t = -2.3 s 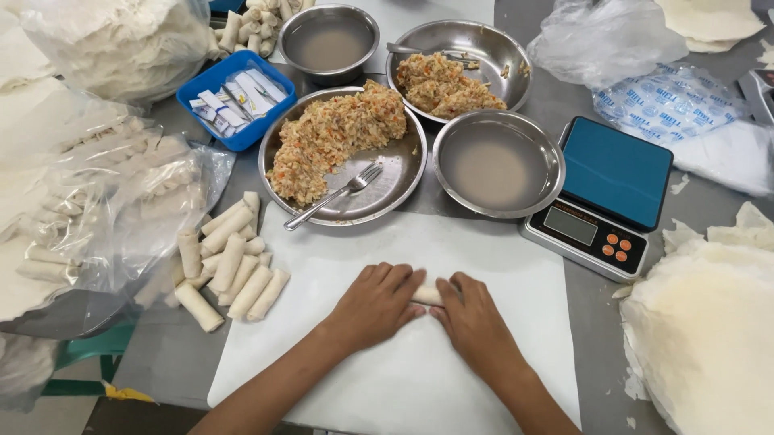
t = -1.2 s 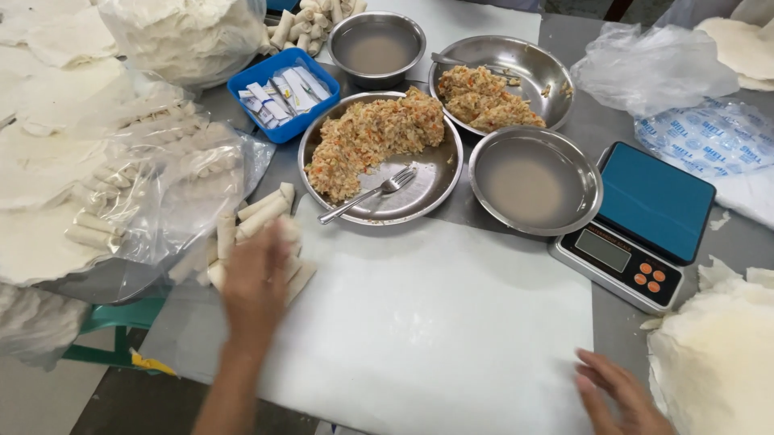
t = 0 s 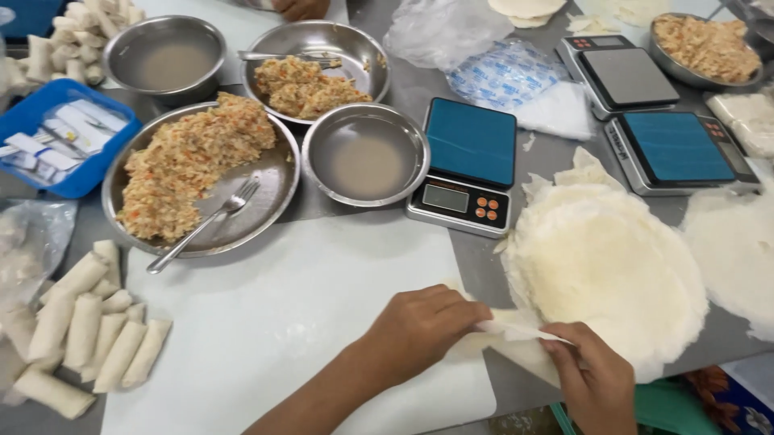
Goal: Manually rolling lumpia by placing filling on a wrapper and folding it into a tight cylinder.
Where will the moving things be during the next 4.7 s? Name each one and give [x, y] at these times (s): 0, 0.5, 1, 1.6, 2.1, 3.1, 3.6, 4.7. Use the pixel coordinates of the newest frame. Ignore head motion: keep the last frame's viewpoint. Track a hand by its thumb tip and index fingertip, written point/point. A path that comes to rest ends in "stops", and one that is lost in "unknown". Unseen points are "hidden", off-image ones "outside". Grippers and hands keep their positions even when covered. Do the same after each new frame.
thin lumpia wrapper: [508, 335] [306, 313] [321, 325] [298, 340] [303, 332] [352, 342] [338, 348] [310, 338]
thin lumpia wrapper: [530, 338] [540, 301] [550, 264] stops
thin lumpia wrapper: hidden hidden hidden hidden hidden [337, 347] [325, 356] [356, 351]
left hand: [484, 320]/[484, 318] [302, 282]/[305, 283] [359, 358]/[372, 365] [333, 382]/[331, 357] [303, 369]/[319, 361] [341, 340]/[328, 318] [350, 360]/[332, 322] [239, 304]/[243, 311]

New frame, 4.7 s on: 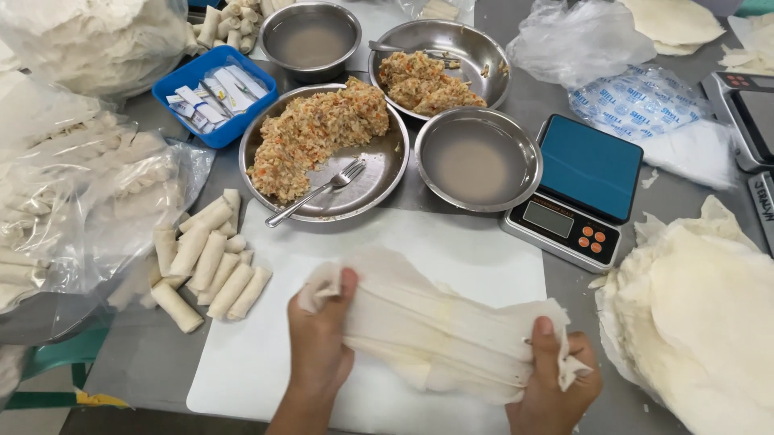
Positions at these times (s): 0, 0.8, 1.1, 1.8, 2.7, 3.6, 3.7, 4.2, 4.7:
metal fork: [319, 192] [319, 192] [319, 192] [319, 192] [319, 192] [319, 192] [319, 192] [327, 161] [336, 129]
thin lumpia wrapper: [405, 320] [583, 350] [483, 332] [405, 317] [416, 311] stops
thin lumpia wrapper: [490, 344] [743, 337] [720, 314] [720, 314] [720, 314] [720, 314] [720, 314] hidden hidden
left hand: [352, 272]/[353, 279] [624, 338]/[619, 338] [452, 318]/[437, 317] [373, 288]/[368, 258] [470, 224]/[453, 191] [400, 279]/[398, 236] [410, 289]/[403, 247] [301, 173]/[310, 162] [324, 140]/[328, 139]
right hand: [545, 321]/[551, 366] [744, 348]/outside [553, 359]/[543, 368] [443, 292]/[457, 267] [366, 365]/[376, 324] [352, 410]/[368, 336] [352, 412]/[368, 339] [345, 422]/[355, 347] [353, 394]/[360, 342]

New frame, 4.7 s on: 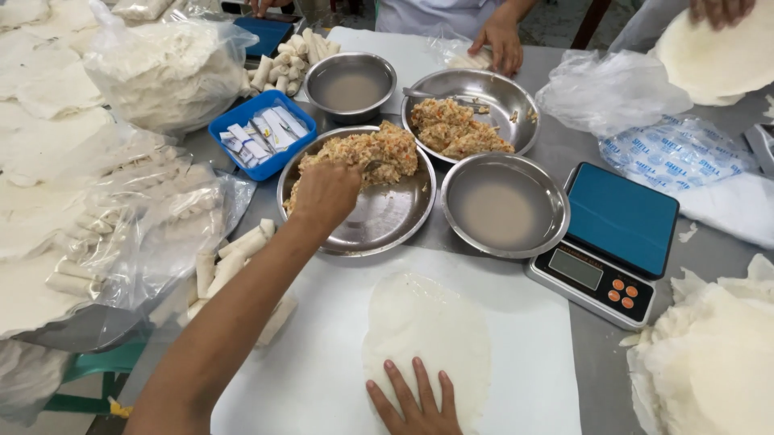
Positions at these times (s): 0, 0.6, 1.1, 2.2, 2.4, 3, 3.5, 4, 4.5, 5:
metal fork: [362, 169] [366, 244] [368, 346] [345, 214] [330, 225] stops
thin lumpia wrapper: [427, 346] [427, 346] [427, 346] [413, 323] [421, 322] [421, 331] [437, 334] [421, 326] stops
left hand: [350, 179]/[353, 178] [329, 247]/[353, 243] [326, 337]/[354, 334] [349, 245]/[357, 233] [407, 345]/[412, 320] [406, 354]/[406, 343] [391, 338]/[407, 325] [416, 342]/[410, 342] [403, 322]/[423, 295] [427, 313]/[448, 292]
right hand: [360, 433]/[371, 380] [408, 422]/[411, 414] outside/[418, 407] [434, 312]/[435, 308] [421, 342]/[421, 321] [438, 370]/[420, 348] [434, 371]/[420, 334] [428, 363]/[421, 346] [414, 353]/[414, 329] [426, 348]/[415, 329]

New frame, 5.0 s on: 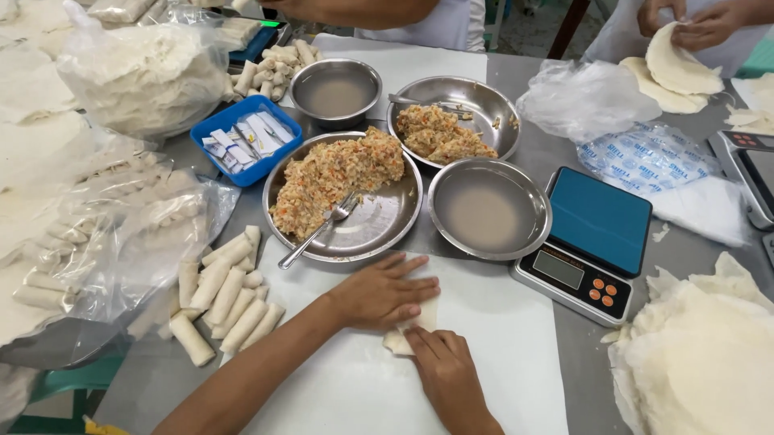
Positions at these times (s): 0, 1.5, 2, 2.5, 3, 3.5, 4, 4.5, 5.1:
thin lumpia wrapper: [411, 326] [412, 321] [411, 314] [417, 301] [412, 364] [414, 331] [284, 317] [193, 281] [193, 281]
left hand: [420, 315]/[440, 293] [403, 335]/[412, 310] [408, 333]/[410, 310] [412, 313]/[419, 290] [399, 361]/[403, 353] [402, 345]/[407, 314] [304, 325]/[287, 305] [394, 329]/[383, 303] [559, 393]/[561, 365]
right hand: [419, 350]/[408, 331] [419, 338]/[422, 316] [424, 326]/[420, 316] [430, 318]/[424, 296] [426, 368]/[422, 353] [426, 354]/[425, 320] [502, 379]/[510, 347] [493, 399]/[488, 393] [658, 396]/[655, 393]

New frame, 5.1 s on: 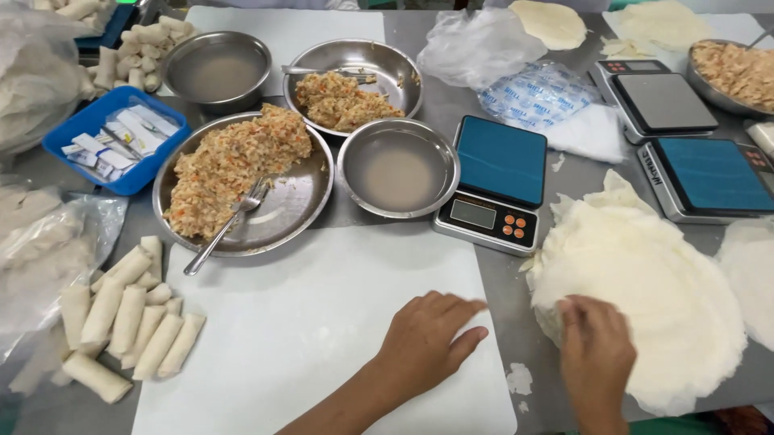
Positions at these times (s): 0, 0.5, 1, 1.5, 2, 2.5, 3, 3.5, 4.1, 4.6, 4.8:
metal fork: [230, 224] [230, 224] [230, 224] [230, 224] [230, 224] [230, 224] [230, 224] [237, 213] [219, 143] [241, 174] [243, 161]
thin lumpia wrapper: [629, 296] [391, 355] [342, 391] [355, 342] [361, 334] stops
left hand: [481, 330]/[480, 304] [390, 340]/[400, 334] [293, 381]/[275, 370] [343, 301]/[347, 274] [396, 235]/[377, 206] [360, 316]/[369, 274] [332, 314]/[335, 268] [225, 226]/[214, 219] [187, 172]/[213, 145] [226, 196]/[238, 168] [225, 191]/[238, 163]
right hand: [567, 310]/[566, 308] [473, 360]/[433, 308] [427, 378]/[437, 375] [381, 315]/[388, 283] [357, 334]/[376, 280] [335, 411]/[330, 366] [325, 429]/[325, 370] outside/[315, 384] [323, 413]/[318, 376] stops

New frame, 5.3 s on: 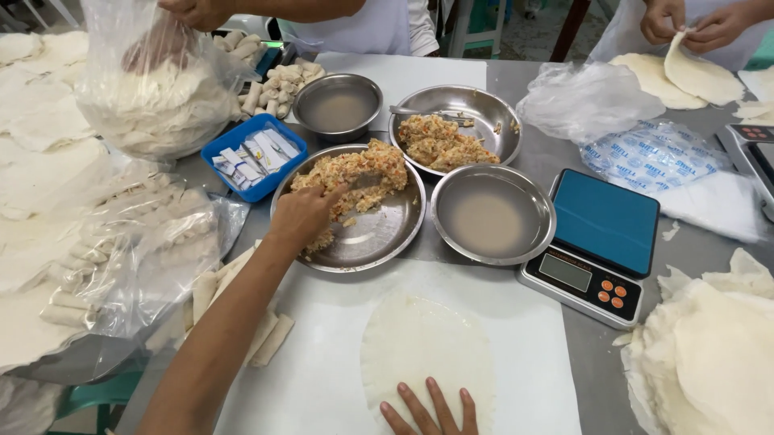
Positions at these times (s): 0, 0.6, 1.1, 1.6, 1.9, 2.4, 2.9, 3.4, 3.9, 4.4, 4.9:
metal fork: [347, 185] [334, 263] [380, 360] [372, 367] [388, 371] [325, 243] [313, 251] stops
thin lumpia wrapper: [427, 366] [427, 366] [427, 366] [427, 366] [427, 366] [422, 346] [426, 343] [423, 353] [423, 349] [443, 349] [426, 344]
left hand: [325, 204]/[346, 185] [308, 261]/[332, 256] [343, 360]/[374, 352] [334, 351]/[362, 356] [348, 353]/[374, 356] [316, 260]/[326, 240] [410, 365]/[409, 355] [409, 387]/[407, 372] [354, 364]/[373, 347] [410, 368]/[418, 359] [411, 369]/[413, 341]
right hand: outside/[384, 401] outside/[391, 401] [424, 420]/[449, 399] [436, 406]/[444, 378] [428, 428]/[438, 420] [447, 370]/[444, 368] [434, 374]/[429, 351] [430, 391]/[430, 374] [439, 394]/[420, 361] [472, 388]/[460, 370] [414, 390]/[422, 350]

